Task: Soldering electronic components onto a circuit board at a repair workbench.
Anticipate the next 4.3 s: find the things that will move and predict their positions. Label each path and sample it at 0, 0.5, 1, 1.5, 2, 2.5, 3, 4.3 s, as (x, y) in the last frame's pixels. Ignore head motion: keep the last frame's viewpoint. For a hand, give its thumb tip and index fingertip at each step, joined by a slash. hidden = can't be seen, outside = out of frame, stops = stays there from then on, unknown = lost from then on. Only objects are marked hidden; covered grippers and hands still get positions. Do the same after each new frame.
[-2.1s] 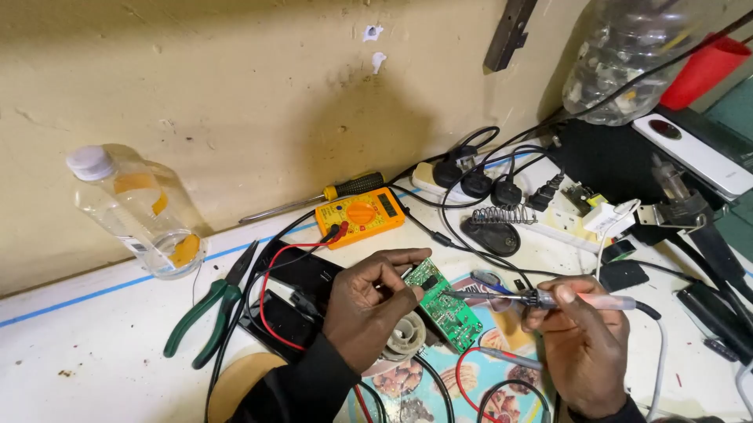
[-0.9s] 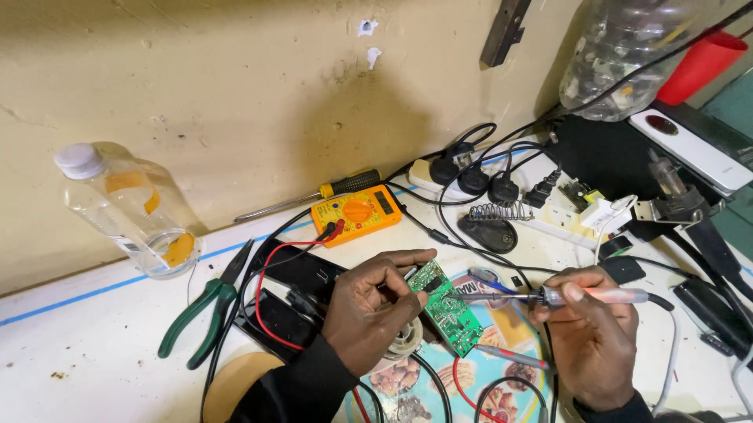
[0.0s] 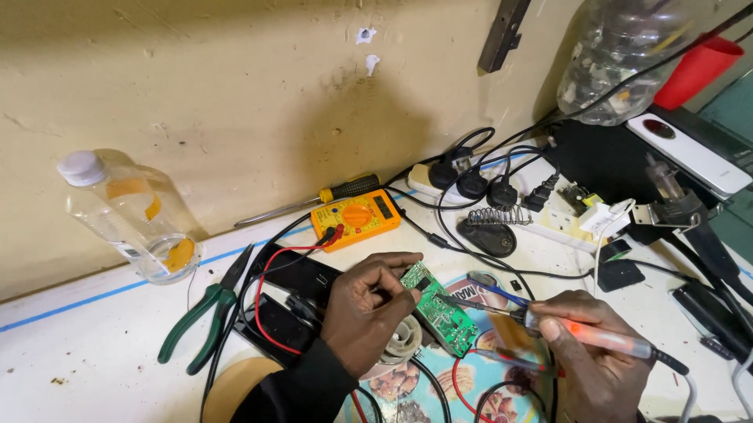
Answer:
soldering iron with clear handle: (544, 323) (543, 320) (543, 310) (538, 307) (539, 306) (548, 311) (542, 331) (544, 333)
right hand: (548, 320)/(540, 305) (549, 312)/(540, 302) (558, 306)/(551, 305) (555, 302)/(540, 297) (557, 302)/(544, 297) (565, 312)/(553, 300) (547, 329)/(545, 315) (550, 330)/(550, 316)

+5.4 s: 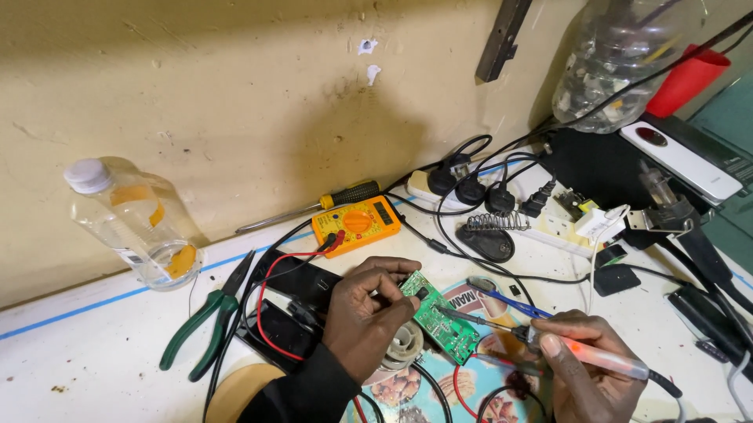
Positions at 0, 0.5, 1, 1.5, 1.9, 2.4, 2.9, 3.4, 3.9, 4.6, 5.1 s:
soldering iron with clear handle: (540, 340) (537, 353) (556, 323) (544, 323) (541, 325) (539, 325) (545, 321) (542, 321) (582, 308) (553, 321) (548, 320)
left hand: (413, 300)/(392, 315) (414, 302)/(394, 316) (413, 301)/(395, 316) (420, 299)/(405, 315) (421, 299)/(407, 316) (419, 299)/(402, 315) (420, 299)/(402, 317) (420, 299)/(404, 315) (419, 299)/(403, 315) (421, 302)/(405, 318) (427, 302)/(414, 315)
right hand: (548, 335)/(549, 321) (533, 340)/(536, 336) (557, 314)/(561, 319) (552, 318)/(543, 319) (550, 319)/(542, 320) (548, 321)/(542, 321) (558, 312)/(553, 322) (553, 313)/(547, 322) (596, 303)/(591, 309) (564, 309)/(555, 319) (560, 312)/(554, 318)

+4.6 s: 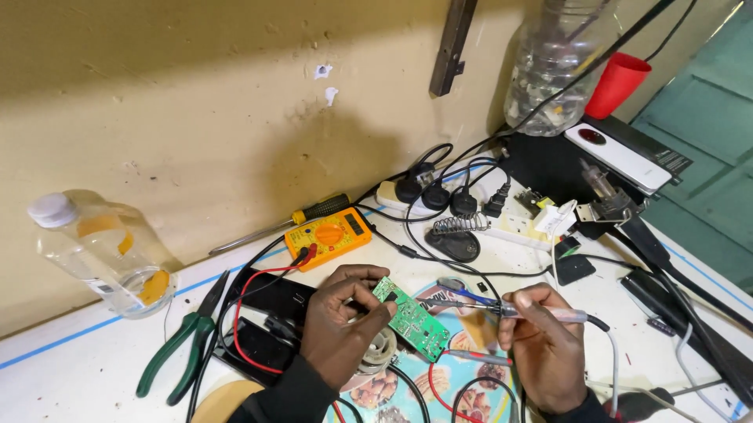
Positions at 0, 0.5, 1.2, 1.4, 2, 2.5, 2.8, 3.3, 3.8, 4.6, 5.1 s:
soldering iron with clear handle: (513, 310) (510, 311) (506, 310) (507, 311) (509, 310) (508, 312) (508, 311) (514, 307) (493, 349) (488, 359) (485, 360)
right hand: (521, 299)/(514, 308) (519, 302)/(515, 308) (517, 301)/(514, 307) (515, 301)/(514, 308) (518, 301)/(516, 309) (515, 303)/(515, 308) (515, 301)/(516, 307) (511, 301)/(514, 306) (492, 351)/(496, 337) (488, 360)/(492, 347) (491, 369)/(493, 344)

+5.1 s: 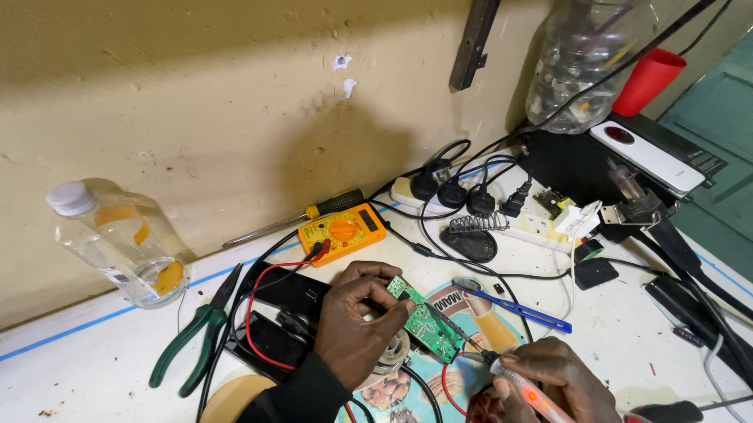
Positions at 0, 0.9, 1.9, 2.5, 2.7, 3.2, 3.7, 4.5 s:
green circuit board: (426, 320) (426, 320) (428, 321) (428, 321) (427, 321) (427, 320) (424, 318) (477, 300)
soldering iron with clear handle: (501, 367) (500, 370) (534, 352) (525, 345) (524, 345) (535, 328) (462, 327) (545, 308)
left hand: (410, 302)/(396, 317) (410, 302)/(397, 314) (411, 301)/(398, 314) (411, 302)/(400, 314) (410, 301)/(399, 313) (409, 299)/(398, 313) (407, 298)/(393, 314) (397, 277)/(392, 292)
right hand: (506, 376)/(509, 350) (502, 374)/(503, 351) (539, 344)/(534, 339) (534, 332)/(531, 339) (535, 334)/(529, 340) (535, 319)/(533, 312) (429, 349)/(432, 302) (478, 324)/(517, 288)

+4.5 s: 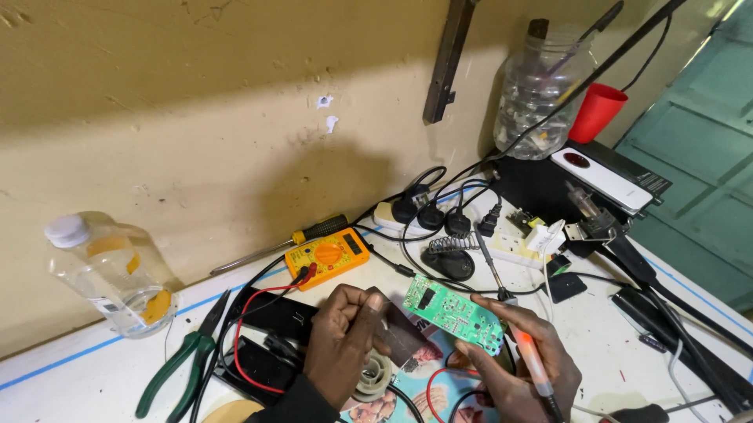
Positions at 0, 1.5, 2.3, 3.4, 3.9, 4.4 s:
green circuit board: (454, 315) (399, 319) (406, 333) stops
soldering iron with clear handle: (515, 320) (434, 283) (442, 304) (505, 348) stops
spool of solder wire: (371, 375) (371, 387) stops
dark brown plastic casing: (404, 335) (423, 316) hidden (432, 330) stops
left hand: (380, 297)/(376, 312) (385, 306)/(380, 315) (392, 317)/(382, 328) (387, 322)/(378, 332) (391, 321)/(381, 334) (394, 322)/(387, 329)
right hand: (456, 338)/(490, 302) (394, 336)/(421, 263) (411, 329)/(416, 288) (509, 340)/(513, 348) (508, 344)/(499, 343) (508, 344)/(497, 340)

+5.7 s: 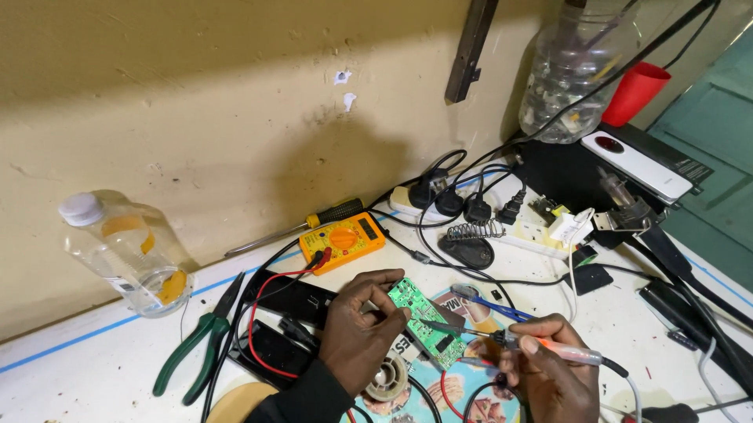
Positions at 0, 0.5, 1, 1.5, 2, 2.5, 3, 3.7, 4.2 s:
soldering iron with clear handle: (518, 341) (515, 341) (523, 341) (513, 354) (510, 354) (512, 355) (516, 354) (511, 354) (518, 353)

